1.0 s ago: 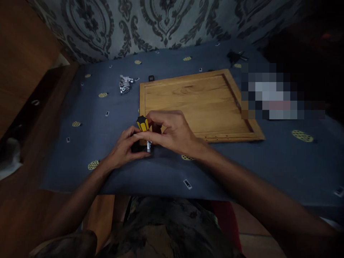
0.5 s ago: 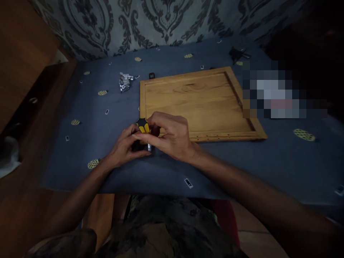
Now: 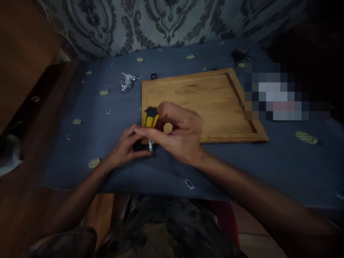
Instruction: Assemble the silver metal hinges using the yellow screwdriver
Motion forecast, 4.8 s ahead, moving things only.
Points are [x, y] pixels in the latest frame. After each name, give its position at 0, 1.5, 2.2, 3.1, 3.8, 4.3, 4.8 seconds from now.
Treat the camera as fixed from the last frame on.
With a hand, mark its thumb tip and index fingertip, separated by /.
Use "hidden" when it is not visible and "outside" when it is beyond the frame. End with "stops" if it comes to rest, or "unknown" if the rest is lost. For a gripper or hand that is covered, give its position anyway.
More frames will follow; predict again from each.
yellow and black screwdriver: [151, 120] [146, 124] [149, 126] [166, 101] [151, 117] [148, 124] [150, 119]
right hand: [130, 127]/[160, 133] [140, 133]/[145, 134] [137, 132]/[153, 134] [139, 115]/[160, 121] [138, 124]/[154, 127] [138, 130]/[155, 132] [140, 127]/[156, 130]

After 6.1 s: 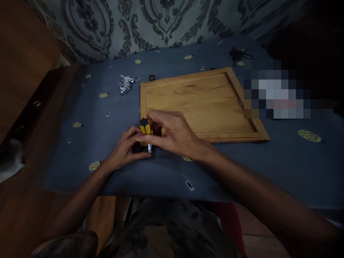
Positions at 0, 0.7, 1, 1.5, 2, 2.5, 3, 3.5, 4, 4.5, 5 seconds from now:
yellow and black screwdriver: [146, 128] [161, 108] [150, 118] [148, 121] [156, 103] [170, 108] [166, 112] [170, 108] stops
left hand: [152, 155]/[149, 140] [151, 154]/[150, 140] [151, 154]/[150, 140] [151, 155]/[150, 138] [152, 156]/[150, 140] [151, 152]/[150, 139] [119, 97]/[121, 95] [122, 88]/[119, 85] [123, 87]/[120, 85] [123, 92]/[123, 94] [120, 96]/[121, 103]
right hand: [132, 137]/[153, 134] [141, 115]/[161, 117] [137, 124]/[156, 127] [136, 127]/[158, 131] [148, 109]/[167, 116] [167, 99]/[176, 113] [170, 108]/[181, 120] [172, 110]/[182, 123] stops

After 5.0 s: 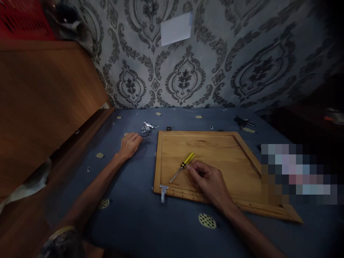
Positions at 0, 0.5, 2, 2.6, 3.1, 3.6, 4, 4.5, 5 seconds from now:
silver metal hinge: [146, 138] [168, 164] [182, 185] [176, 187] [174, 192] [175, 191] [173, 196] stops
left hand: [142, 138]/[141, 143] [160, 164]/[158, 162] [185, 197]/[180, 177] [180, 200]/[174, 184] [179, 206]/[174, 187] [179, 206]/[175, 184] [174, 208]/[172, 190] stops
right hand: [186, 164]/[194, 178] [179, 175]/[170, 163] [183, 191]/[182, 202] [187, 188]/[184, 194] [177, 184]/[177, 190] [177, 184]/[176, 189] [182, 186]/[178, 187] [178, 190]/[174, 190] [177, 195]/[171, 190]

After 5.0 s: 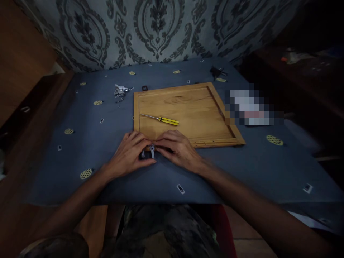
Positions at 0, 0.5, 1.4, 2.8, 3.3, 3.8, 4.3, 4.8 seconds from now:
right hand: [155, 148]/[151, 146] [155, 150]/[150, 149] [155, 151]/[150, 151] [156, 149]/[154, 149] [156, 149]/[152, 150] [157, 149]/[153, 152] stops

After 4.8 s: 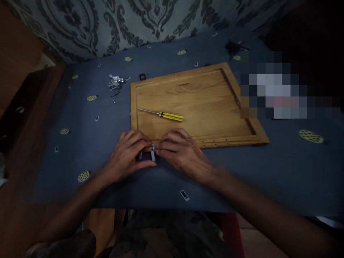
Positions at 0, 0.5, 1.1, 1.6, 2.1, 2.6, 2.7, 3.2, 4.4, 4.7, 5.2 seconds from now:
left hand: [159, 163]/[153, 148] [159, 163]/[153, 148] [158, 161]/[153, 147] [160, 161]/[152, 148] [159, 161]/[152, 147] [158, 162]/[151, 148] [159, 162]/[151, 148] [135, 138]/[140, 140] [114, 102]/[111, 99] [115, 103]/[113, 102] [112, 105]/[114, 108]

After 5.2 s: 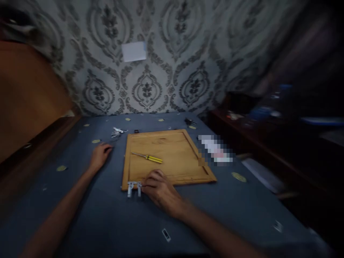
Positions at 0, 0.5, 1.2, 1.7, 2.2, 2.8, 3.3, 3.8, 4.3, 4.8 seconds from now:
small silver screw: [113, 147] [114, 147] [127, 163] [140, 179] [139, 180] [139, 180] hidden hidden hidden hidden
left hand: [113, 147]/[114, 149] [114, 147]/[112, 149] [136, 170]/[134, 173] [140, 179]/[137, 182] [139, 179]/[136, 182] [139, 178]/[135, 182] [141, 178]/[138, 181] [139, 174]/[136, 178] [144, 202]/[138, 183] [143, 199]/[139, 183]

